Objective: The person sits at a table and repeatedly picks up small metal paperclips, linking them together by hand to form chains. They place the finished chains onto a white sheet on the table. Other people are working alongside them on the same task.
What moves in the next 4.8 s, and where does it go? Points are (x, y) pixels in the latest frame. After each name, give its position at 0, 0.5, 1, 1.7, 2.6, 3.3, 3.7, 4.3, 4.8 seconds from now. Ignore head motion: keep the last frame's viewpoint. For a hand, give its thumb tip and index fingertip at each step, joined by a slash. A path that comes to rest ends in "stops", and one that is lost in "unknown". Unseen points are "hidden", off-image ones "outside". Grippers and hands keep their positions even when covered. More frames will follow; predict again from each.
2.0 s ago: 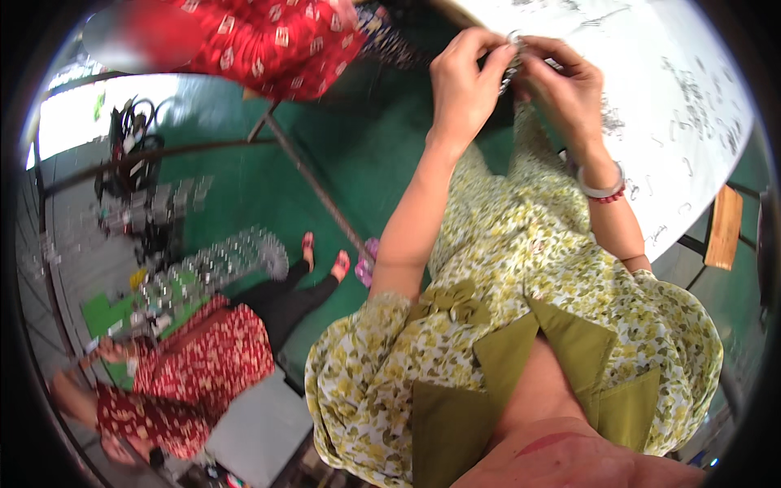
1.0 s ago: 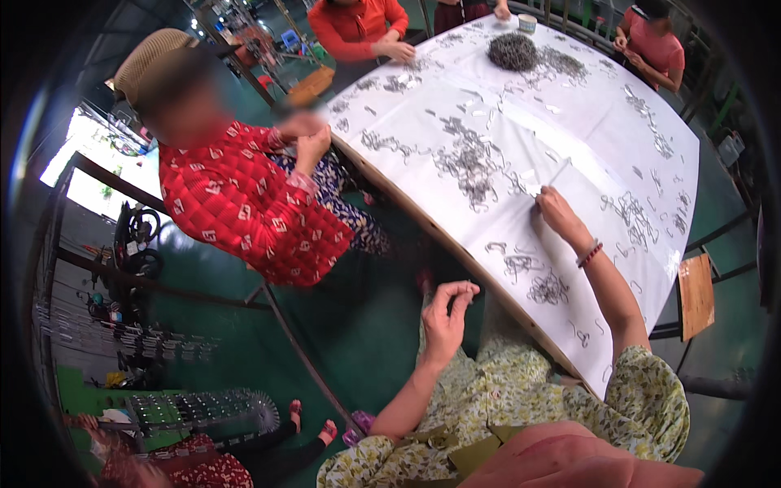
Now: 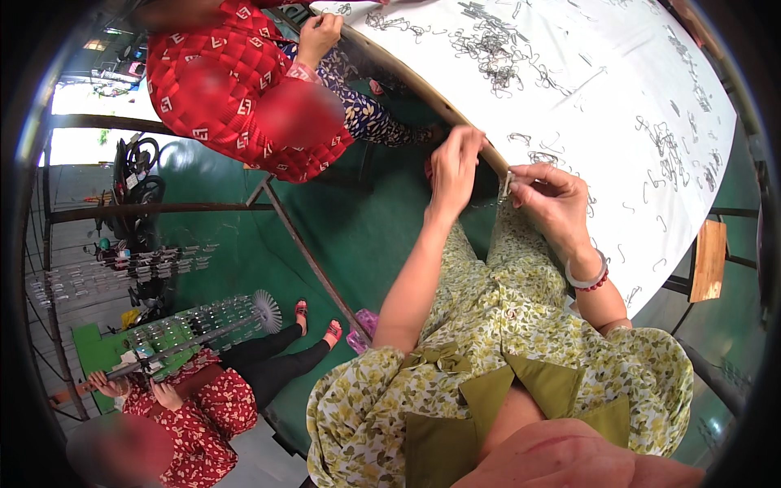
long chain of linked metal clips: (503, 192) (498, 202) (492, 212) (483, 190) (518, 202) (508, 204) (508, 186) (492, 204) (494, 212)
left hand: (485, 136)/(482, 135) (496, 86)/(494, 85) (519, 92)/(513, 87) (486, 142)/(478, 139) (501, 186)/(497, 183) (504, 192)/(502, 188) (489, 176)/(484, 162) (469, 85)/(461, 84) (463, 83)/(462, 81)
right hand: (516, 187)/(511, 170) (511, 192)/(507, 178) (512, 182)/(508, 167) (505, 160)/(500, 139) (583, 111)/(581, 108) (525, 176)/(518, 163) (518, 185)/(513, 165) (502, 205)/(495, 190) (499, 200)/(493, 186)

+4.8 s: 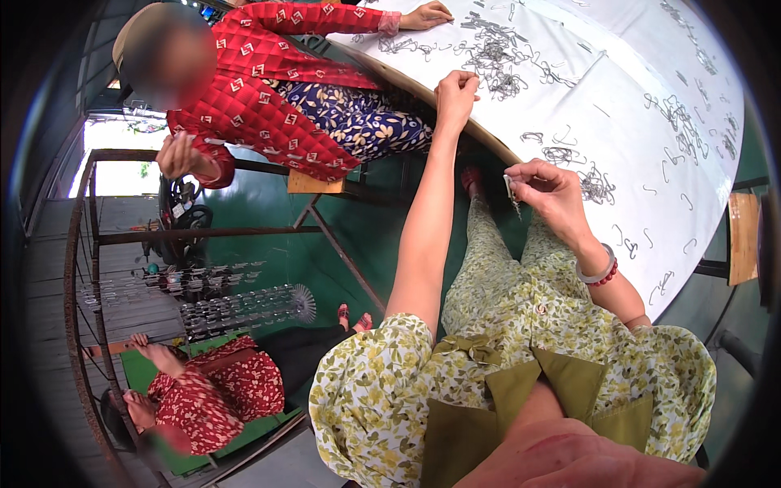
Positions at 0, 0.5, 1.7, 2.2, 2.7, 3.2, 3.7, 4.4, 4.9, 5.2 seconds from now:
long chain of linked metal clips: (512, 198) (517, 183) (249, 372) (232, 400) hidden hidden hidden hidden hidden hidden
left hand: (475, 84)/(475, 83) (500, 188)/(498, 182) (182, 386)/(177, 383) (144, 418)/(143, 413) (140, 420)/(133, 408) (291, 341)/(276, 323) (322, 305)/(314, 288) (319, 286)/(314, 271) (365, 230)/(363, 224) (494, 229)/(495, 222)
right hand: (516, 186)/(509, 174) (521, 182)/(516, 169) (517, 54)/(519, 54) (523, 29)/(523, 29) (578, 71)/(576, 70) (666, 128)/(661, 123) (644, 231)/(642, 228) (651, 204)/(652, 200) (613, 216)/(614, 214) (662, 197)/(664, 198)

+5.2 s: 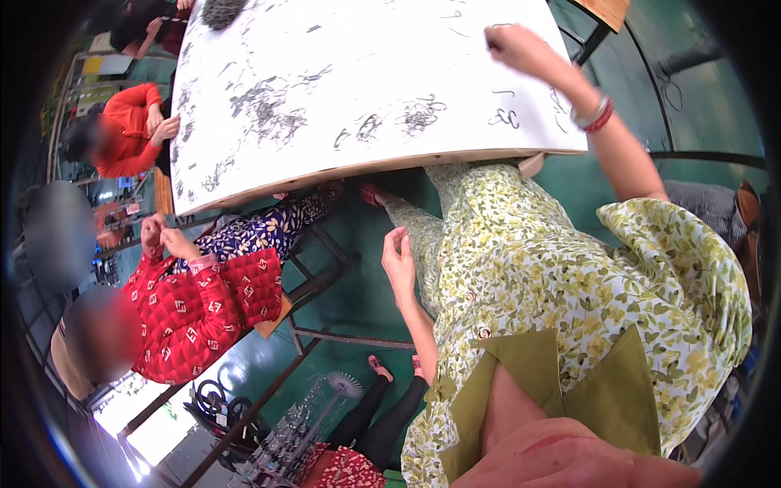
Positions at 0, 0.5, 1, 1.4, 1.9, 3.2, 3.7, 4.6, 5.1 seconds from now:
short chain of linked metal clips: hidden hidden hidden hidden hidden (366, 51) (357, 98) (322, 153) (289, 190)
left hand: (404, 238)/(399, 231) (402, 235)/(399, 229) (400, 232)/(400, 227) (400, 234)/(400, 229) (403, 241)/(401, 237) (292, 100)/(293, 100) (300, 104)/(299, 105) (315, 161)/(316, 155) (299, 194)/(301, 187)
right hand: (496, 51)/(500, 50) (566, 89)/(570, 89) (554, 131)/(560, 125) (555, 128)/(559, 125) (521, 61)/(536, 40) (372, 47)/(375, 47) (368, 99)/(352, 91) (337, 148)/(322, 138) (303, 94)/(292, 91)

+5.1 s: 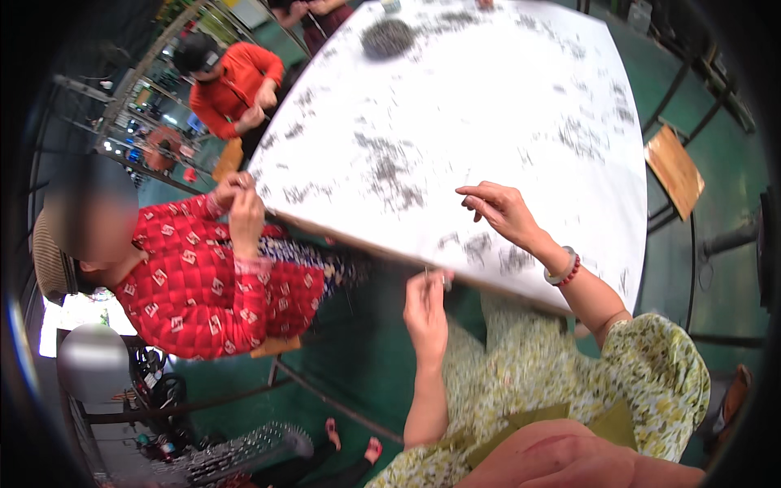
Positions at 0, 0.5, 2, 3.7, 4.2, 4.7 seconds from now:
short chain of linked metal clips: (428, 273) (431, 294) (450, 307) (410, 330) (414, 341) (423, 334)
left hand: (436, 281)/(438, 276) (435, 306)/(435, 298) (397, 222)/(393, 217) (410, 331)/(410, 329) (413, 341)/(413, 340) (419, 334)/(419, 329)
right hand: (467, 204)/(458, 195) (458, 159)/(458, 155) (456, 303)/(449, 293) unknown

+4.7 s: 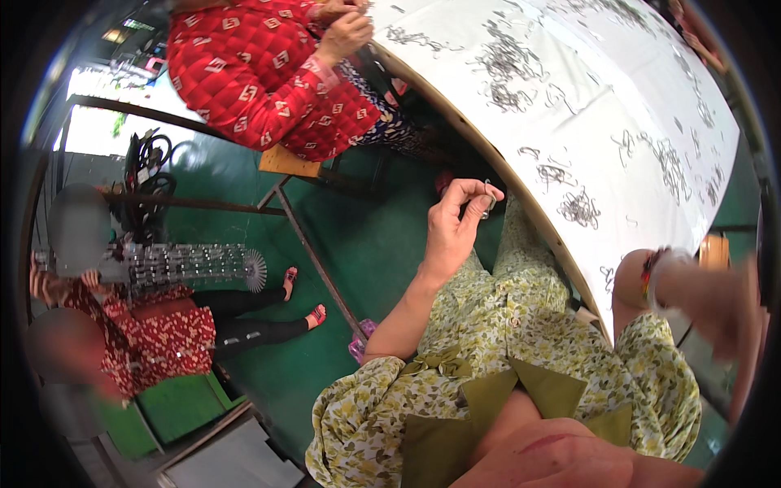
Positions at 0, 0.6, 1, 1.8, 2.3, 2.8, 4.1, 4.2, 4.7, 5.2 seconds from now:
short chain of linked metal clips: (488, 200) (492, 192) (514, 190) (521, 194) (517, 200) (526, 178) (521, 182) (522, 181) (509, 202) (507, 214)
left hand: (486, 197)/(486, 193) (488, 198)/(490, 193) (504, 200)/(502, 194) (491, 106)/(487, 102) (492, 85)/(488, 81) (517, 177)/(517, 170) (508, 194)/(504, 187) (507, 195)/(504, 188) (484, 105)/(484, 103) (489, 79)/(484, 75)

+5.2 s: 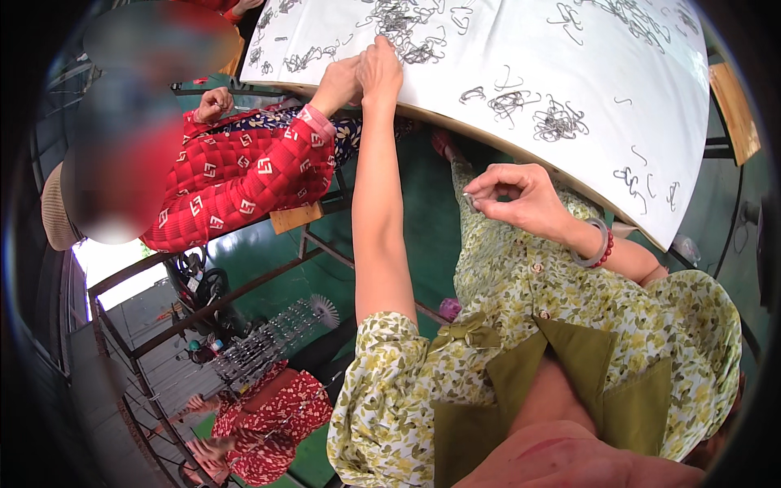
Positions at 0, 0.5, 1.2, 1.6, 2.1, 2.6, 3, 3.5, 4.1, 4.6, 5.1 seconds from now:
short chain of linked metal clips: (471, 201) (477, 202) (471, 194) (469, 208) (467, 211) (468, 203) (472, 206) (456, 179) (444, 182) (446, 194) (456, 167)
left hand: (394, 48)/(388, 48) (508, 85)/(500, 78) (469, 74)/(468, 70) (495, 82)/(490, 76) (398, 56)/(385, 61) (395, 41)/(397, 47) (381, 63)/(384, 63) (441, 180)/(442, 168) (433, 174)/(434, 169) (437, 187)/(437, 183) (455, 178)/(451, 173)
right hand: (484, 204)/(470, 192) (490, 205)/(476, 194) (484, 200)/(471, 187) (480, 211)/(466, 199) (475, 215)/(464, 202) (482, 203)/(468, 194) (482, 206)/(470, 196) (471, 179)/(461, 166) (471, 115)/(453, 95) (459, 12)/(456, 10) (465, 163)/(448, 152)

